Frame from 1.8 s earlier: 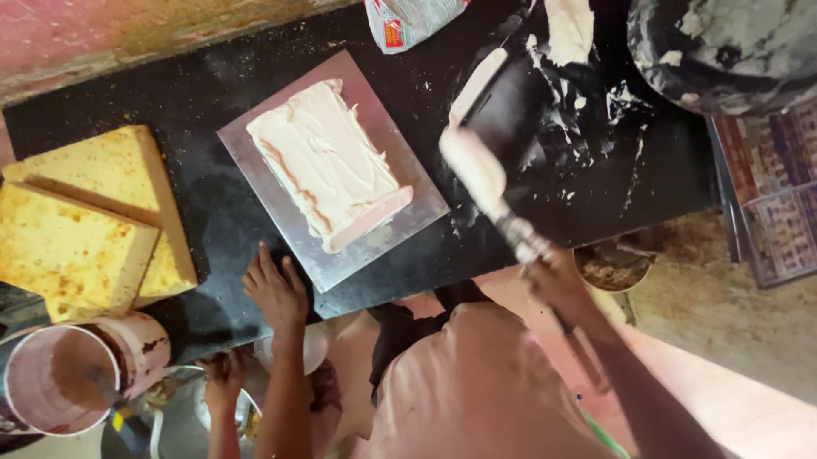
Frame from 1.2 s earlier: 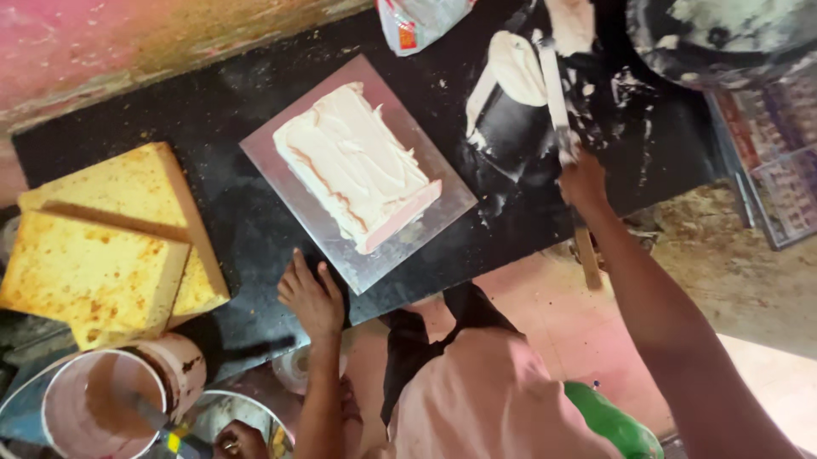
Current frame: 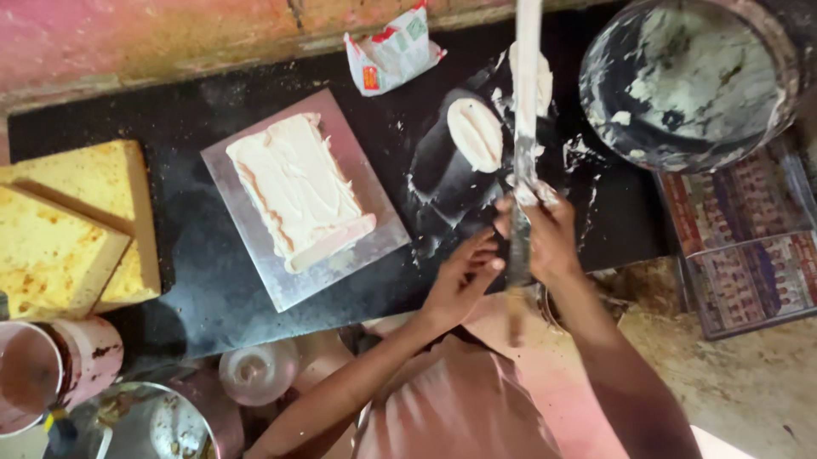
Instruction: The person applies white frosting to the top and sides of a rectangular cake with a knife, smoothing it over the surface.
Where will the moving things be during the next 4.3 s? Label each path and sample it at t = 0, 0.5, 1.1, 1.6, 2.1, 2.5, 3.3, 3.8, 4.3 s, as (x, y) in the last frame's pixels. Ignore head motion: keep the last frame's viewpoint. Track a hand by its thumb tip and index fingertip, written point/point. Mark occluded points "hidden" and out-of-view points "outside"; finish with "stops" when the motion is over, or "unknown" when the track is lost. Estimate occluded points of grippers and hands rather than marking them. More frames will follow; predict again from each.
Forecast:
long palette knife with wooden handle: (523, 172) (482, 190) (337, 201) (416, 200) (518, 312) (534, 286) (531, 251) (504, 223) (506, 219)
white frosted rectangular cake on a silver board: (301, 194) (301, 194) (301, 194) (301, 194) (305, 186) (292, 190) (287, 195) (287, 191) (277, 189)
left hand: (488, 260)/(492, 244) (414, 281)/(415, 289) (331, 284)/(339, 280) (183, 230)/(204, 233) (191, 144)/(162, 149) (196, 163)/(183, 172) (219, 211)/(211, 219) (247, 254)/(238, 268) (268, 305)/(263, 299)
right hand: (518, 201)/(513, 189) (543, 133)/(551, 115) (472, 182)/(480, 152) (417, 180)/(407, 172) (521, 285)/(515, 278) (538, 262)/(533, 253) (527, 234)/(520, 231) (494, 214)/(486, 208) (498, 210)/(489, 205)

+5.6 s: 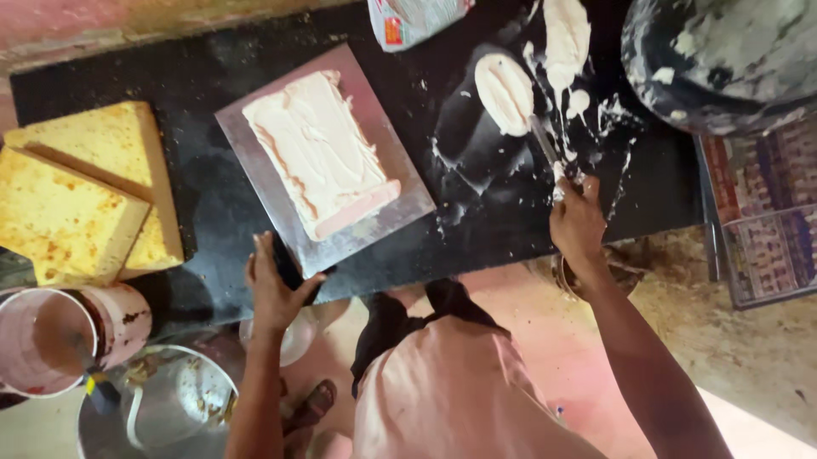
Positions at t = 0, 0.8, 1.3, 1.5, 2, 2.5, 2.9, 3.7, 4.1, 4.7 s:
long palette knife with wooden handle: (571, 198) (347, 94) (286, 73) (218, 70) (223, 71) (421, 165) (545, 184) (344, 139) (340, 136) (345, 131)
left hand: (317, 274)/(258, 238) (292, 258)/(243, 219) (288, 257)/(241, 217) (290, 257)/(243, 216) (293, 255)/(246, 213) (291, 258)/(248, 214) (299, 254)/(249, 214) (293, 253)/(241, 214) (294, 251)/(243, 211) (291, 247)/(238, 207)
right hand: (560, 203)/(560, 179) (301, 140)/(286, 132) (261, 132)/(269, 126) (241, 86)/(243, 80) (239, 71)/(242, 64) (336, 201)/(325, 196) (533, 167)/(530, 156) (293, 205)/(294, 195) (292, 200)/(297, 193) (294, 198)/(299, 188)

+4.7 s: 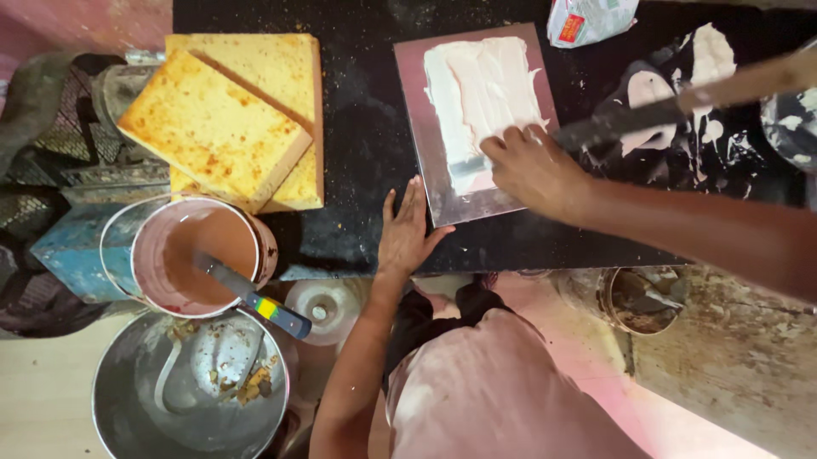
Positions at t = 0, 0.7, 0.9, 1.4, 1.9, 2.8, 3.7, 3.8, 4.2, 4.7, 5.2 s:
long palette knife with wooden handle: (613, 124) outside outside (584, 59) (638, 101) (731, 62) (686, 363) (697, 368) (726, 360) (740, 320) (731, 265)
white frosted rectangular cake on a silver board: (483, 117) (483, 117) (483, 117) (483, 117) (483, 117) (483, 117) (483, 112) (483, 122) (474, 132) (478, 129) (495, 126)
left hand: (453, 228)/(414, 179) (453, 226)/(415, 178) (453, 226)/(415, 178) (453, 226)/(416, 177) (448, 228)/(408, 179) (444, 250)/(397, 219) (402, 55)/(392, 67) (411, 51)/(386, 59) (415, 62)/(381, 68) (414, 96)/(386, 101) (432, 170)/(405, 167)
right hand: (517, 178)/(522, 170) (475, 49)/(482, 50) (477, 31)/(477, 28) (487, 117)/(488, 110) (519, 178)/(513, 175) (637, 163)/(627, 159) (666, 340)/(674, 338) (683, 347)/(694, 346) (712, 345)/(726, 340) (723, 303)/(733, 297) (716, 259)/(726, 247)

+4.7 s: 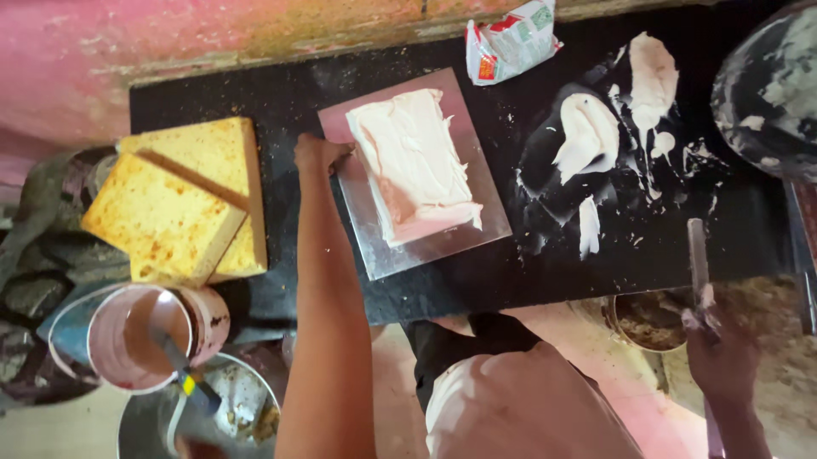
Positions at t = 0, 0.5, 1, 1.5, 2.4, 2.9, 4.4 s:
long palette knife with wooden handle: (709, 334) (691, 275) (698, 319) (727, 373) (507, 70) (540, 163) (671, 353)
white frosted rectangular cake on a silver board: (414, 168) (423, 166) (428, 169) (428, 169) (405, 169) (399, 185) (440, 173)
left hand: (352, 146)/(327, 154) (378, 213)/(354, 213) (531, 292)/(523, 271) (661, 285)/(666, 245) (362, 286)/(370, 285) (295, 213)/(283, 231) (343, 246)/(298, 245)
right hand: (689, 317)/(700, 309) (673, 270)/(683, 255) (679, 296)/(686, 277) (704, 356)/(713, 362) (457, 64)/(449, 49) (503, 142)/(499, 132) (664, 328)/(681, 312)

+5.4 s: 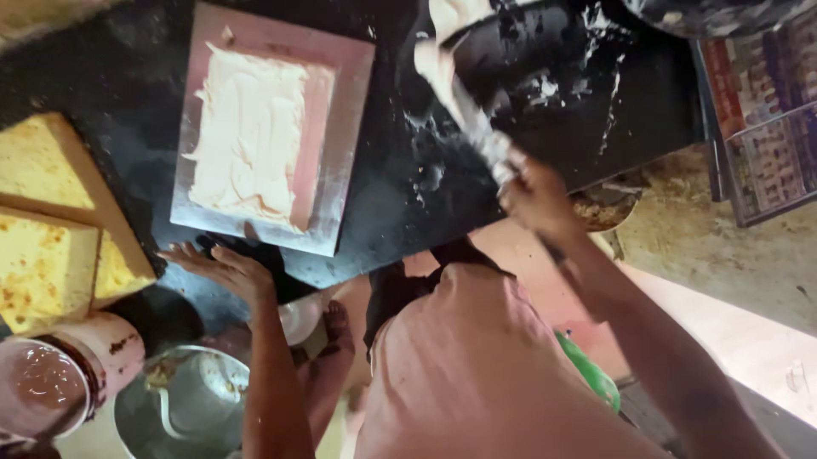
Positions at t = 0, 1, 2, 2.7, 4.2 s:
long palette knife with wooden handle: (513, 185) (507, 185) (468, 120) (385, 164) (446, 119)
white frosted rectangular cake on a silver board: (264, 133) (264, 133) (264, 133) (264, 133) (288, 93)
left hand: (215, 245)/(161, 252) (217, 248)/(164, 253) (453, 215)/(462, 200) (364, 241)/(366, 250) (140, 134)/(150, 132)
right hand: (510, 183)/(500, 146) (503, 179)/(490, 150) (485, 94)/(485, 79) outside (429, 114)/(421, 110)

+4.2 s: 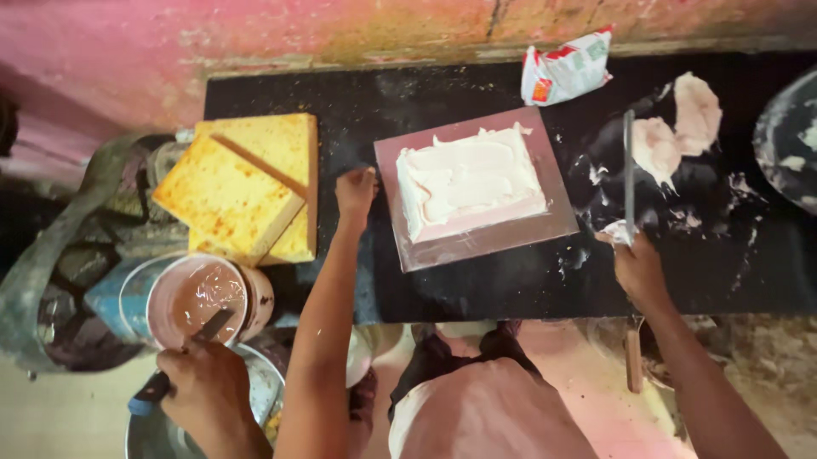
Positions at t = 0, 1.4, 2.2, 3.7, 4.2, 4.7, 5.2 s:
long palette knife with wooden handle: (631, 249) (683, 254) (711, 268) (806, 295) (581, 114) (557, 108) (576, 147)
white frosted rectangular cake on a silver board: (470, 184) (462, 188) (465, 185) (508, 193) (469, 183) (461, 183) (473, 178)
left hand: (371, 171)/(371, 172) (383, 231)/(369, 243) (391, 210)/(383, 222) (600, 335)/(589, 309) (402, 270)/(392, 283) (384, 237)/(381, 253) (408, 214)/(386, 196)
right hand: (617, 239)/(607, 234) (668, 257)/(660, 231) (688, 269)/(684, 245) (797, 300)/(786, 271) (570, 124)/(550, 101) (540, 116)/(533, 100) (526, 147)/(508, 125)

